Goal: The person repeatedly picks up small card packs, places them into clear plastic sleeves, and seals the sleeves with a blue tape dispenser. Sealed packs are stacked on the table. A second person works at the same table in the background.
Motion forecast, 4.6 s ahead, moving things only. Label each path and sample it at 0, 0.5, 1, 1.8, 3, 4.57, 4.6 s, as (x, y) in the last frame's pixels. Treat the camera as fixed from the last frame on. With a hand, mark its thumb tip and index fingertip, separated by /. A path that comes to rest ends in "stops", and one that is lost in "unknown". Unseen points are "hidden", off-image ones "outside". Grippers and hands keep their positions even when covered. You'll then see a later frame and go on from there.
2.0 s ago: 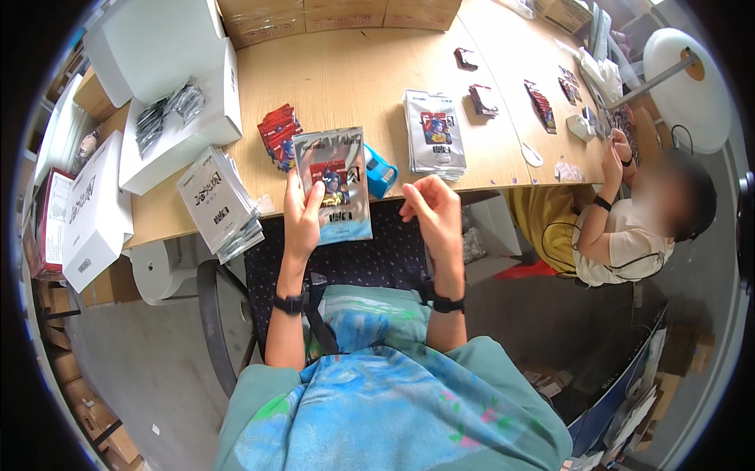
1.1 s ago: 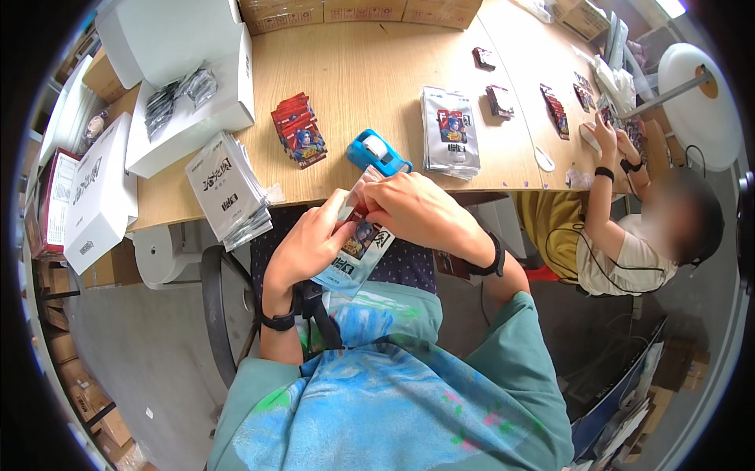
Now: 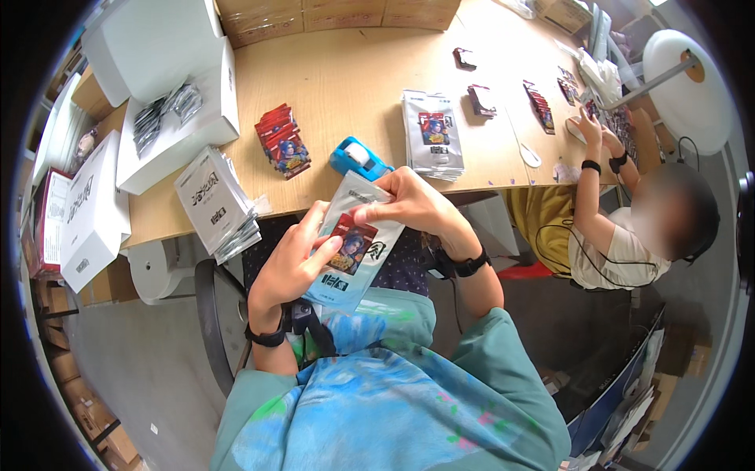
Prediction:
silver foil pouch: (352, 241) (330, 202) (429, 133) stops
small red card pack: (350, 244) (329, 200) (430, 127) stops
silver foil pouch: (212, 200) (212, 200) (212, 200) (208, 202) (267, 191) (297, 211) (298, 211)
small red card pack: (290, 157) (290, 157) (290, 157) (290, 157) (288, 201) (309, 204) (309, 204)
left hand: (341, 238)/(343, 208) (316, 201)/(311, 171) (262, 197)/(256, 172) (186, 216)/(193, 225) (263, 195)/(278, 211) (286, 201)/(290, 181) (289, 201)/(291, 181)
right hand: (357, 219)/(360, 215) (370, 224)/(365, 210) (453, 146)/(472, 141) (408, 164)/(414, 152) (293, 225)/(292, 174) (323, 232)/(314, 223) (323, 232)/(313, 223)

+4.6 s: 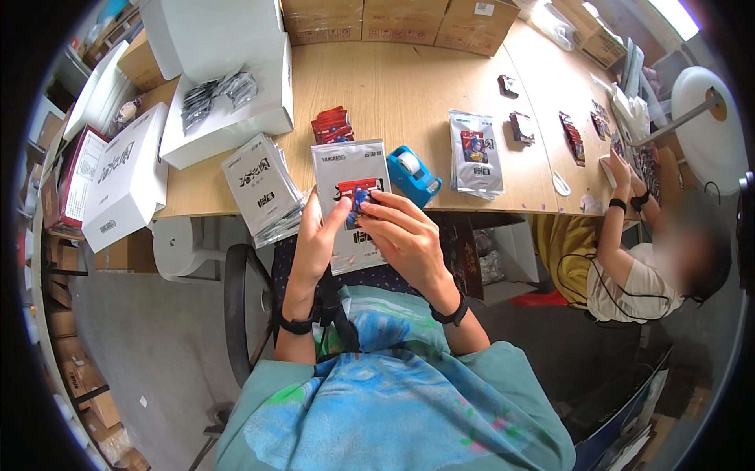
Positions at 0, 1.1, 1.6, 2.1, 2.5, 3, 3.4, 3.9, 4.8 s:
silver foil pouch: (355, 205) (381, 169) (386, 171) (385, 175) (386, 175) (385, 177) (373, 175) (378, 175) (381, 176)
small red card pack: (361, 201) (380, 169) (385, 171) (383, 175) (385, 176) (383, 177) (374, 176) (382, 179) (386, 182)
left hand: (341, 196)/(343, 178) (374, 171)/(368, 151) (381, 172)/(377, 151) (379, 177)/(372, 151) (380, 177)/(375, 152) (379, 177)/(374, 153) (369, 180)/(358, 158) (378, 188)/(360, 164) (382, 190)/(362, 166)
right hand: (370, 230)/(363, 220) (424, 173)/(434, 178) (428, 172)/(435, 180) (439, 181)/(435, 191) (439, 191)/(426, 197) (433, 192)/(427, 201) (442, 198)/(436, 204) (410, 212)/(412, 205) (397, 206)/(398, 199)

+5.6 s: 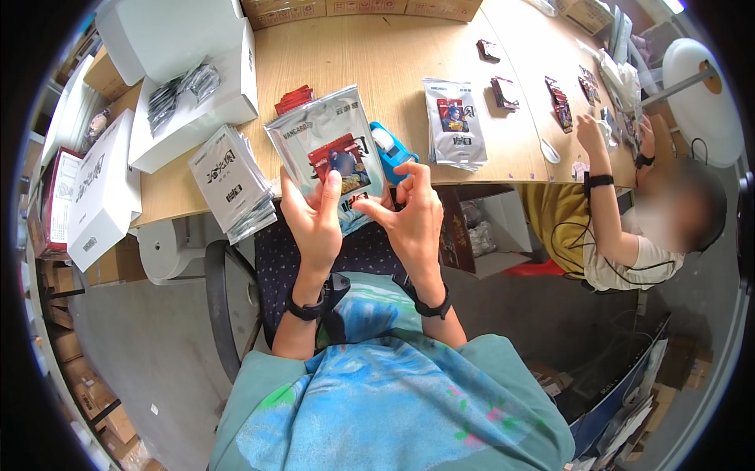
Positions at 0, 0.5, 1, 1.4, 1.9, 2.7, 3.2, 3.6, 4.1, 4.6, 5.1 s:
silver foil pouch: (333, 162) (355, 164) (352, 146) (358, 149) (360, 150) (358, 151) (372, 216) (373, 217) (374, 212) (373, 206) (370, 175)
small red card pack: (340, 166) (362, 167) (354, 143) (359, 147) (362, 147) (359, 148) (376, 214) (377, 217) (377, 217) (374, 214) (372, 187)
left hand: (333, 172)/(311, 148) (351, 173)/(332, 141) (343, 146)/(340, 122) (350, 148)/(347, 127) (354, 149)/(348, 127) (352, 151)/(346, 129) (376, 219)/(367, 184) (373, 224)/(363, 183) (369, 217)/(354, 177) (363, 212)/(354, 170) (366, 201)/(348, 162)
right hand: (355, 200)/(400, 179) (384, 169)/(373, 174) (396, 150)/(411, 153) (397, 148)/(410, 153) (424, 150)/(414, 160) (421, 171)/(420, 183) (391, 226)/(398, 211) (385, 209)/(389, 188) (389, 200)/(417, 153) (423, 178)/(437, 168) (389, 179)/(413, 159)

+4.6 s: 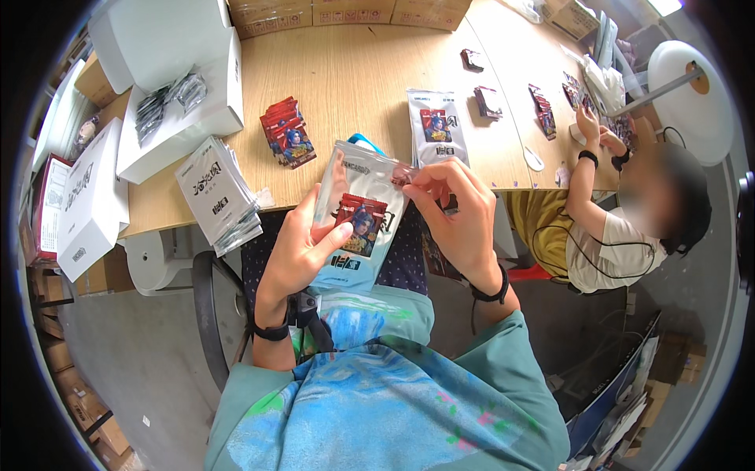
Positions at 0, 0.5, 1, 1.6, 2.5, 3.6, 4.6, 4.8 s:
silver foil pouch: (357, 218) (355, 187) (360, 192) (349, 201) (349, 216) (353, 231) (442, 127) (439, 129)
small red card pack: (359, 225) (358, 199) (363, 202) (359, 218) (362, 214) (360, 236) (446, 124) (444, 126)
left hand: (348, 224)/(338, 181) (350, 213)/(332, 175) (360, 210)/(344, 191) (336, 203)/(352, 190) (358, 221)/(355, 198) (356, 239)/(358, 209) (256, 194)/(256, 179) (187, 199)/(180, 189)
right hand: (407, 190)/(420, 180) (373, 191)/(396, 171) (376, 175)/(399, 159) (367, 183)/(395, 171) (366, 194)/(400, 166) (368, 182)/(357, 186) (456, 142)/(469, 134) (455, 142)/(476, 135)

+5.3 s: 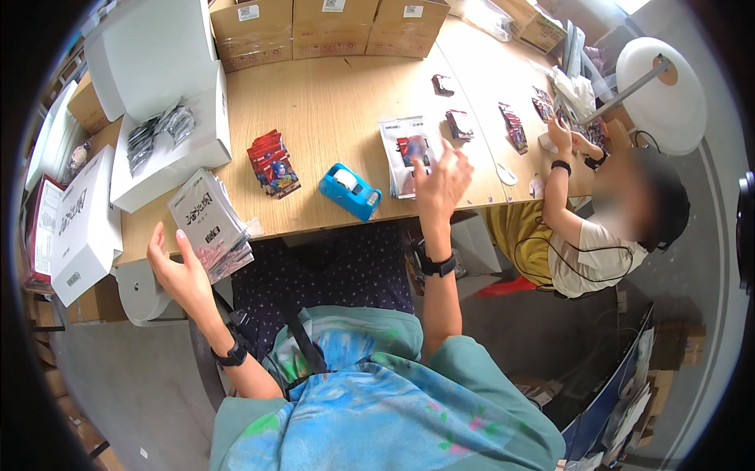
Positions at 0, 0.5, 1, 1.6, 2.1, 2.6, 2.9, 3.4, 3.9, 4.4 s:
silver foil pouch: (205, 219) (205, 219) (196, 225) (176, 224) (214, 227) (291, 231) (316, 242) (316, 238) (305, 242) (296, 228)
small red card pack: (280, 178) (280, 178) (280, 178) (280, 178) (287, 189) (294, 251) (319, 240) (321, 235) (308, 237) (298, 227)
left hand: (177, 232)/(159, 226) (183, 235)/(171, 234) (189, 237)/(184, 245) (173, 246)/(163, 233) (217, 237)/(192, 215) (274, 233)/(289, 234) (292, 232)/(308, 230) (294, 232)/(299, 218) (301, 237)/(295, 221) (293, 226)/(284, 211)
right hand: (412, 161)/(439, 143) (388, 158)/(412, 124) (394, 152)/(439, 127) (279, 205)/(292, 172) (292, 210)/(297, 174) (318, 285)/(304, 245) (338, 244)/(338, 233) (333, 250)/(334, 242) (329, 256)/(329, 240) (363, 186)/(373, 187)

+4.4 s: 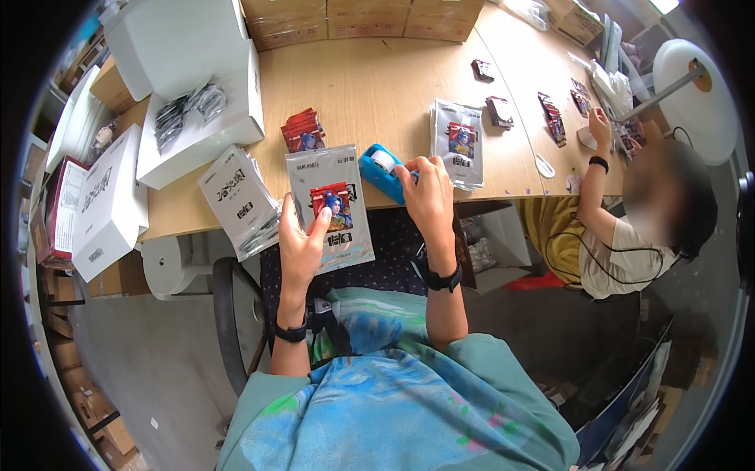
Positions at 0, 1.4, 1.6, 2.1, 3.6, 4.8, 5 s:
silver foil pouch: (330, 208) (349, 161) (350, 161) (350, 161) (331, 173) (366, 206) (363, 204)
small red card pack: (332, 207) (346, 158) (347, 159) (349, 158) (339, 179) (374, 208) (372, 204)
left hand: (327, 206)/(318, 190) (340, 161)/(341, 144) (341, 162)/(341, 144) (343, 161)/(341, 142) (332, 184)/(307, 161) (372, 213)/(368, 205) (368, 212)/(363, 206)
right hand: (400, 168)/(410, 170) (397, 204)/(389, 211) (397, 204)/(391, 212) (392, 205)/(389, 212) (381, 250)/(386, 243) (390, 219)/(388, 210) (385, 219)/(383, 209)

